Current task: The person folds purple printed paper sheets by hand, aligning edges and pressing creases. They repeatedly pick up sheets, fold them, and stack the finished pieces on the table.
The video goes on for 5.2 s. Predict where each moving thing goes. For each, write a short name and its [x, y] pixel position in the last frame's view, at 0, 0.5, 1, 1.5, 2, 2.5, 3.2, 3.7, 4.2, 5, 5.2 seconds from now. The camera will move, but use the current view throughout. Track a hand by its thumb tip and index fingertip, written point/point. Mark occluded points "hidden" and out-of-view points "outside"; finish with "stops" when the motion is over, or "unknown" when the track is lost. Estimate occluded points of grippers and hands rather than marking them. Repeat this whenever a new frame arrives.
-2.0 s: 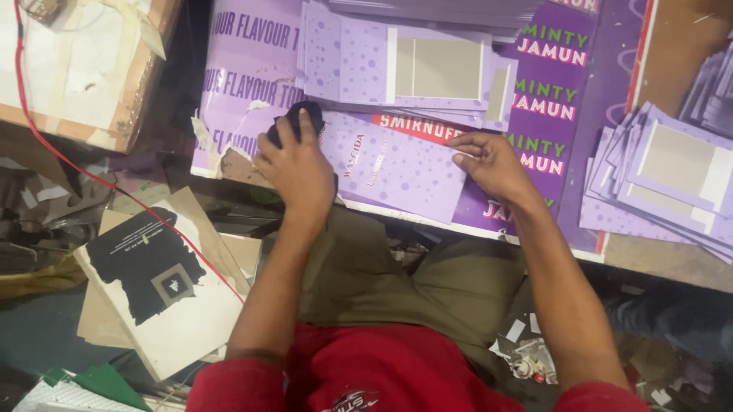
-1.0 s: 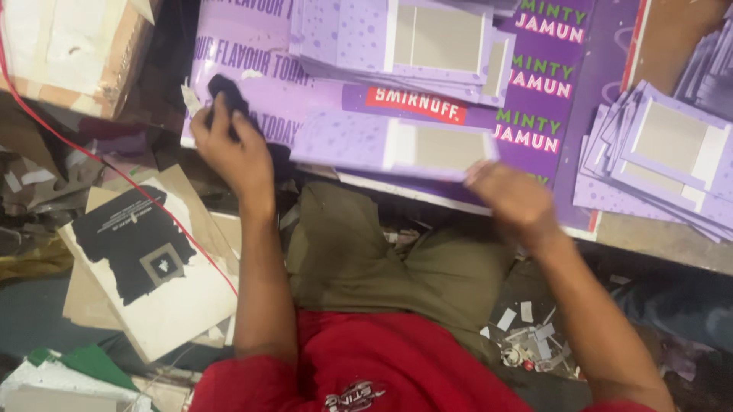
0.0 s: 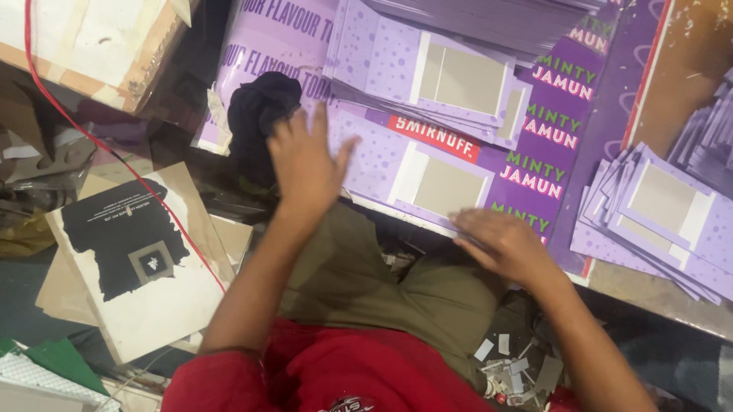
purple sheet with grey panel: [407, 174] [393, 166] [395, 164] [399, 168] [392, 158] [397, 167] [387, 162] [386, 163] [395, 163] [446, 71] [452, 72]
stack of purple sheets with grey panels: [424, 71] [424, 71] [424, 71] [424, 71] [424, 71] [424, 71] [424, 71] [424, 71] [424, 71] [442, 82] [448, 80]
left hand: [347, 139]/[315, 100] [360, 149]/[338, 123] [333, 153]/[325, 128] [374, 157]/[373, 132] [320, 146]/[315, 136] [377, 156]/[373, 137] [337, 148]/[316, 135] [331, 154]/[323, 146] [347, 156]/[341, 153] [392, 14]/[353, 22] [402, 42]/[361, 37]
right hand: [459, 239]/[450, 219] [408, 217]/[394, 165] [411, 203]/[404, 151] [406, 175]/[406, 137] [406, 170]/[410, 128] [410, 173]/[412, 137] [381, 195]/[369, 155] [381, 203]/[368, 159] [389, 210]/[381, 165] [523, 80]/[531, 86] [513, 86]/[525, 92]

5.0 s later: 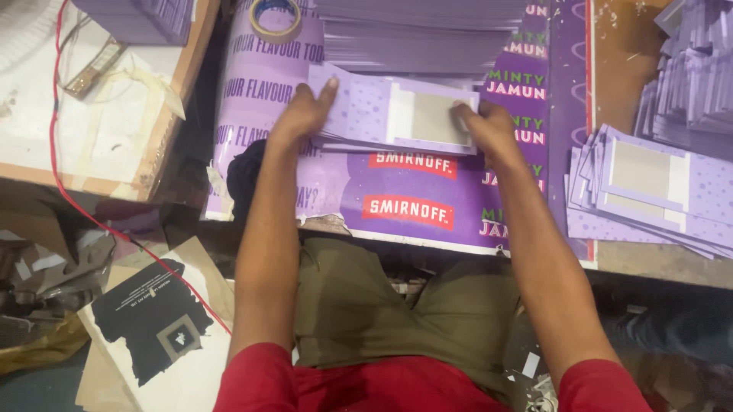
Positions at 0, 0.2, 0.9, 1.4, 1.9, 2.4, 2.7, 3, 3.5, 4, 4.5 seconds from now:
stack of purple sheets with grey panels: [395, 121] [402, 118] [424, 162] [426, 155] [433, 136] [439, 136] [449, 153] [449, 153] [486, 126] [559, 81] [490, 123]
left hand: [336, 79]/[308, 91] [351, 98]/[317, 101] [367, 187]/[334, 139] [361, 184]/[355, 143] [378, 175]/[364, 145] [384, 174]/[371, 147] [387, 181]/[376, 152] [389, 185]/[379, 157] [413, 161]/[406, 126] [483, 151]/[453, 52] [414, 173]/[420, 138]
right hand: [463, 104]/[475, 107] [456, 112]/[471, 113] [464, 176]/[492, 135] [508, 152]/[504, 146] [513, 150]/[501, 147] [522, 151]/[513, 148] [533, 165]/[521, 160] [530, 164]/[518, 161] [487, 186]/[534, 114] [522, 138]/[507, 115] [511, 161]/[527, 138]

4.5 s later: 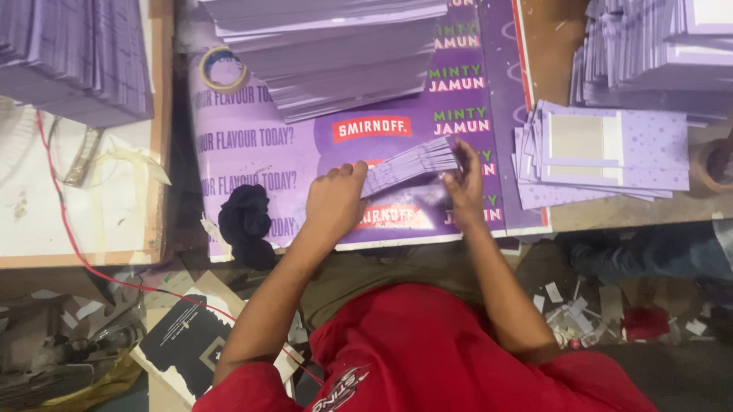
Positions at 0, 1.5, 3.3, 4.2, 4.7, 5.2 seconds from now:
black cloth: [245, 220] [245, 220] [245, 220] [243, 225] [289, 165] [289, 165]
stack of purple sheets with grey panels: [401, 167] [374, 188] hidden outside stops
left hand: [364, 203]/[360, 174] [340, 213]/[310, 190] unknown
right hand: [448, 171]/[465, 140] [451, 165]/[441, 168] unknown

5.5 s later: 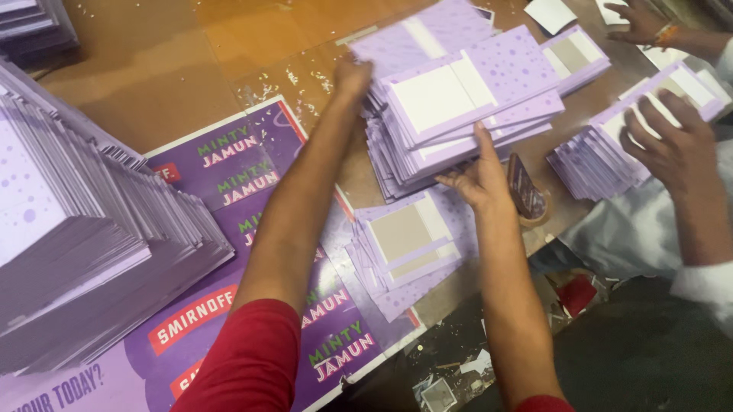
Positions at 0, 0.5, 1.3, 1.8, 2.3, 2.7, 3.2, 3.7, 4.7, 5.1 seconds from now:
stack of purple sheets with white panels: [395, 57] [422, 53] [431, 49] [431, 47] [429, 46] [428, 48] [372, 77] [327, 154] [265, 355] [246, 411]
purple dotted sheet with white stripe: [418, 37] [460, 25] [464, 25] [467, 24] [466, 21] [464, 24] [401, 44] [342, 115] [264, 356] outside
left hand: [369, 49]/[350, 38] [392, 45]/[385, 60] [397, 56]/[401, 50] [402, 51]/[405, 47] [400, 56]/[399, 59] [396, 56]/[394, 59] [329, 80]/[334, 77] [296, 184]/[300, 174] [223, 406]/[211, 378] outside
right hand: [481, 127]/[468, 135] [492, 122]/[469, 134] [495, 125]/[473, 139] [498, 124]/[475, 138] [498, 122]/[474, 141] [500, 124]/[477, 137] [498, 128]/[478, 138] [497, 127]/[476, 135] outside/[280, 363] [291, 341]/[291, 273]

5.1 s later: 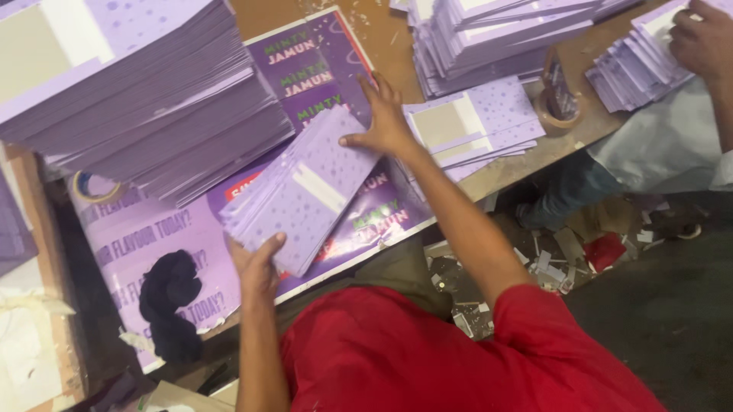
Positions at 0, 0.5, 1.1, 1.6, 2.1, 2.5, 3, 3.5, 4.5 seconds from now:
stack of purple sheets with white panels: [304, 192] [294, 204] [316, 208] [311, 217] [297, 210] [293, 204] [294, 212] [283, 209] [286, 228]
left hand: [282, 235]/[245, 209] [272, 268]/[211, 223] [280, 259]/[223, 210] [270, 256]/[231, 216] [302, 214]/[266, 176] [314, 207]/[273, 165] [354, 216]/[323, 154] [362, 193]/[326, 134] [307, 250]/[292, 183]
right hand: [344, 148]/[352, 87] [369, 207]/[353, 129] [377, 218]/[359, 167] [355, 219]/[346, 155] [351, 216]/[345, 154] [350, 217]/[342, 145] [353, 214]/[336, 145] [356, 202]/[337, 134] [353, 235]/[335, 169]

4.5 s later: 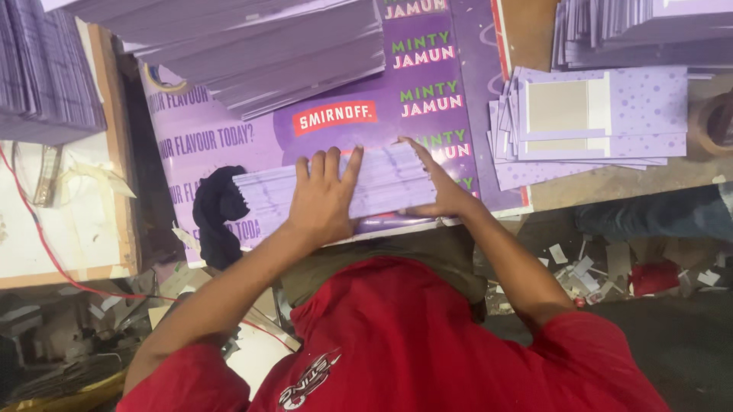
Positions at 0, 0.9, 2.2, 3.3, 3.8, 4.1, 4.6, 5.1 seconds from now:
black cloth: [215, 212] [215, 212] [215, 212] [315, 167] [224, 135] [197, 160] [193, 175] [193, 175]
stack of purple sheets with white panels: [338, 191] [455, 94] [450, 84] stops
purple dotted sheet with white stripe: hidden [456, 89] [333, 180] [286, 177] [297, 176] [322, 195] [321, 191] [327, 181]
left hand: [353, 219]/[356, 147] [445, 101]/[419, 95] [234, 188]/[197, 185] [308, 198]/[297, 179] [226, 149]/[208, 141] [213, 171]/[199, 163] [285, 195]/[269, 184] [298, 187]/[291, 183]
right hand: [403, 214]/[403, 139] [469, 130]/[493, 115] [388, 194]/[388, 183] [369, 218]/[354, 212] [373, 206]/[360, 199] [388, 201]/[395, 187] [326, 231]/[311, 199] [332, 230]/[320, 205]

